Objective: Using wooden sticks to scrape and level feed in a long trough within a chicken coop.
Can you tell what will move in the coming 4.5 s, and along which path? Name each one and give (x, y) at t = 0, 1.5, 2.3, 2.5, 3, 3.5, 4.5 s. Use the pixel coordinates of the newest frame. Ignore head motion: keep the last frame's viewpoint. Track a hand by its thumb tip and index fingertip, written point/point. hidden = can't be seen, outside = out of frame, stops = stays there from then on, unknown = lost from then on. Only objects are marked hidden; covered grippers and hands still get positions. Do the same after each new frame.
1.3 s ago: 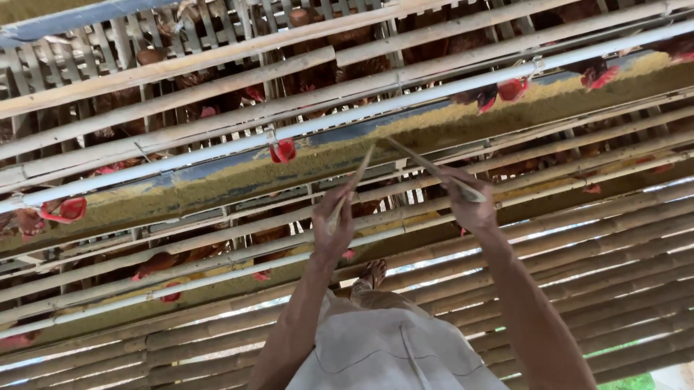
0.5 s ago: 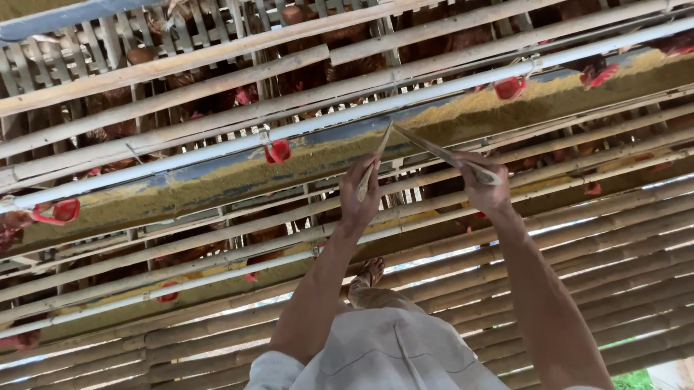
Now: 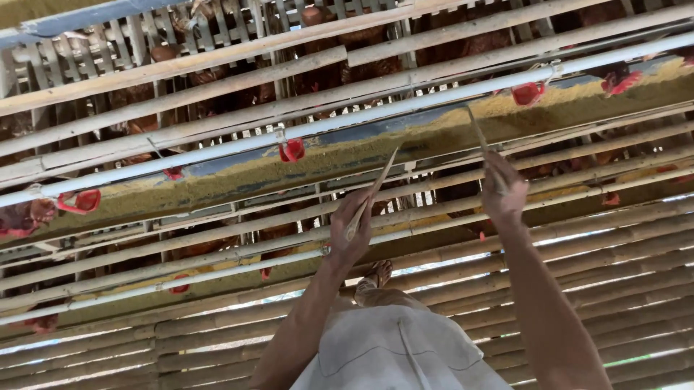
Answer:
flat wooden stick: (372, 193) (212, 235) (173, 244) (165, 246) (202, 230) (283, 214) (423, 180)
flat wooden stick: (486, 149) (332, 203) (238, 233) (205, 238) (299, 215) (370, 195) (504, 182)
left hand: (367, 202)/(375, 187) (201, 243)/(203, 233) (165, 253)/(169, 245) (159, 255)/(164, 248) (202, 234)/(208, 227) (282, 215)/(287, 207) (418, 179)/(426, 169)
right hand: (490, 167)/(480, 159) (334, 225)/(322, 216) (243, 254)/(230, 252) (219, 255)/(201, 252) (309, 229)/(293, 220) (376, 208)/(360, 203) (505, 192)/(495, 182)

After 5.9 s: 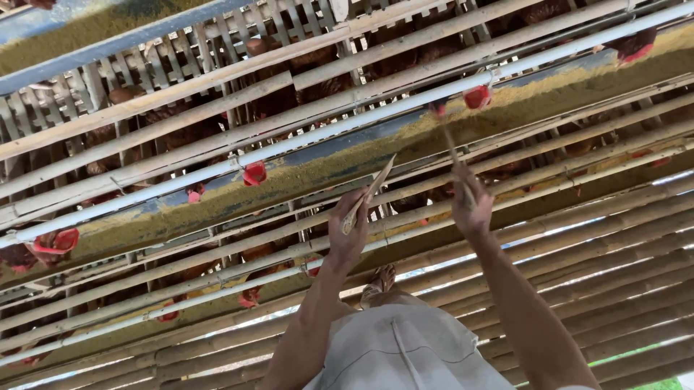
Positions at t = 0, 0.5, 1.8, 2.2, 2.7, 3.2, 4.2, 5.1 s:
flat wooden stick: (369, 194) (362, 189) (328, 201) (302, 208) (245, 235) (213, 246) (124, 290) (149, 270)
flat wooden stick: (458, 166) (421, 183) (425, 180) (372, 213) (301, 232) (264, 261) (186, 273) (265, 233)
left hand: (366, 198)/(372, 188) (356, 195)/(363, 183) (327, 207)/(332, 192) (300, 217)/(303, 200) (247, 246)/(247, 229) (209, 253)/(212, 244) (118, 301)/(120, 291) (143, 281)/(150, 271)
right hand: (457, 183)/(447, 173) (424, 200)/(413, 192) (422, 202)/(415, 192) (374, 231)/(359, 219) (309, 259)/(296, 255) (271, 279)/(257, 272) (199, 294)/(184, 287) (273, 244)/(257, 233)

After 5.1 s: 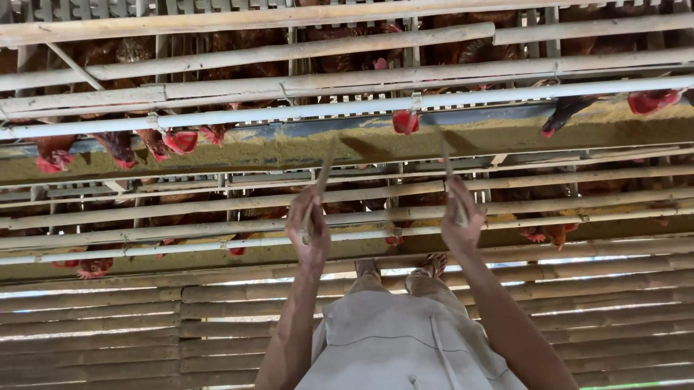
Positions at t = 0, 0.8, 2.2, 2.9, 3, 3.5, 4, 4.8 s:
flat wooden stick: (319, 190) (319, 189) (340, 192) (360, 192) (344, 192) (298, 194) (375, 179) (446, 179)
flat wooden stick: (451, 180) (460, 187) (464, 178) (495, 176) (509, 178) (355, 190) (492, 178) (579, 179)
left hand: (312, 199)/(318, 191) (312, 200)/(317, 192) (336, 193)/(340, 186) (359, 193)/(364, 186) (344, 197)/(349, 190) (301, 195)/(301, 185) (367, 181)/(376, 173) (439, 181)/(440, 172)
right hand: (451, 193)/(447, 177) (467, 202)/(461, 194) (473, 188)/(466, 183) (476, 192)/(470, 187) (472, 192)/(463, 187) (367, 202)/(351, 195) (501, 191)/(488, 181) (627, 198)/(563, 171)

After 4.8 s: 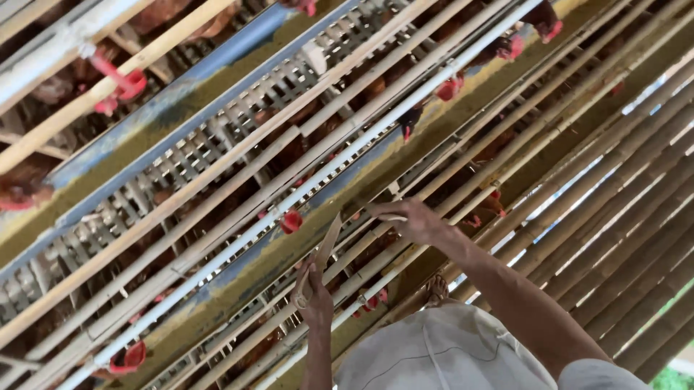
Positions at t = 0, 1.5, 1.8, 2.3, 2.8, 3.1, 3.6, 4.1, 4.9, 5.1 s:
flat wooden stick: (321, 260) (368, 236) (344, 259) (320, 273) (318, 266) (264, 331) (262, 333) (261, 326) (211, 366) (221, 350)
flat wooden stick: (382, 213) (439, 171) (431, 170) (370, 218) (404, 197) (362, 234) (345, 242) (318, 269) (321, 283) (286, 311)
left hand: (314, 267)/(315, 257) (363, 248)/(360, 232) (342, 274)/(340, 259) (315, 285)/(315, 271) (316, 273)/(314, 260) (269, 338)/(267, 324) (266, 342)/(266, 333) (265, 335)/(263, 324) (211, 383)/(208, 375) (222, 366)/(218, 357)
right hand: (418, 206)/(371, 213) (461, 173)/(451, 169) (433, 176)/(421, 171) (377, 222)/(364, 223) (413, 206)/(402, 203) (368, 243)/(354, 241) (353, 253)/(337, 249) (329, 284)/(315, 284) (332, 295)/(324, 296) (302, 322)/(292, 328)

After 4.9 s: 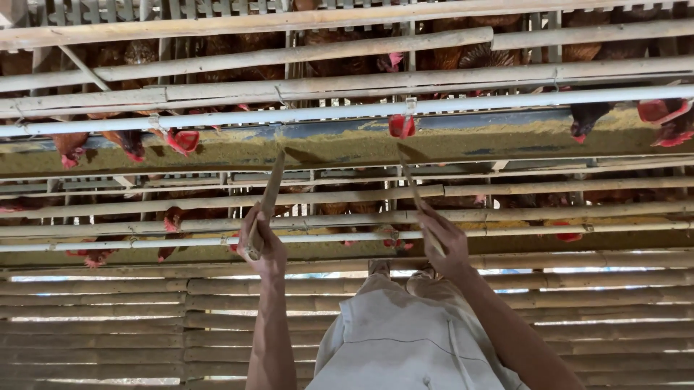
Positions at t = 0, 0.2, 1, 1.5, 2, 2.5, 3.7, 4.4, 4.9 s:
flat wooden stick: (268, 203) (283, 195) (296, 198) (314, 204) (295, 204) (354, 201) (581, 171) (500, 186) (508, 189)
flat wooden stick: (420, 206) (374, 207) (359, 190) (395, 180) (416, 187) (449, 193) outside outside (693, 188)
left hand: (261, 216)/(261, 208) (277, 209)/(276, 199) (292, 211)/(292, 201) (313, 215)/(313, 208) (292, 216)/(293, 207) (353, 211)/(354, 201) (579, 169)/(580, 164) (494, 193)/(496, 182) (495, 194)/(498, 184)
right hand: (423, 224)/(415, 218) (383, 227)/(370, 225) (372, 205)/(360, 193) (406, 192)/(396, 179) (432, 205)/(421, 194) (464, 204)/(456, 192) (683, 191)/(679, 178) outside (682, 203)/(682, 189)

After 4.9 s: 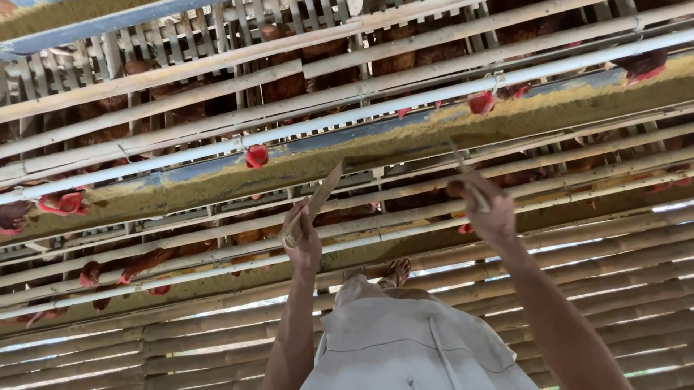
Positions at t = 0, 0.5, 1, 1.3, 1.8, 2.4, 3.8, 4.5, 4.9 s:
flat wooden stick: (317, 203) (250, 223) (262, 208) (251, 207) (265, 207) (321, 192) (400, 158) (431, 170) (431, 174)
flat wooden stick: (467, 175) (316, 213) (331, 195) (329, 198) (358, 195) (432, 178) (537, 159) (555, 159) (556, 144)
left hand: (302, 209)/(307, 199) (239, 236)/(241, 224) (250, 216)/(255, 208) (239, 214)/(247, 207) (256, 213)/(261, 204) (307, 195)/(314, 186) (388, 160)/(395, 152) (422, 173)/(431, 164) (424, 181)/(433, 169)
right hand: (466, 190)/(457, 178) (324, 227)/(309, 218) (337, 212)/(326, 199) (337, 214)/(322, 201) (372, 210)/(358, 199) (446, 192)/(432, 182) (550, 168)/(539, 160) (557, 174)/(548, 166) (555, 159)/(548, 149)

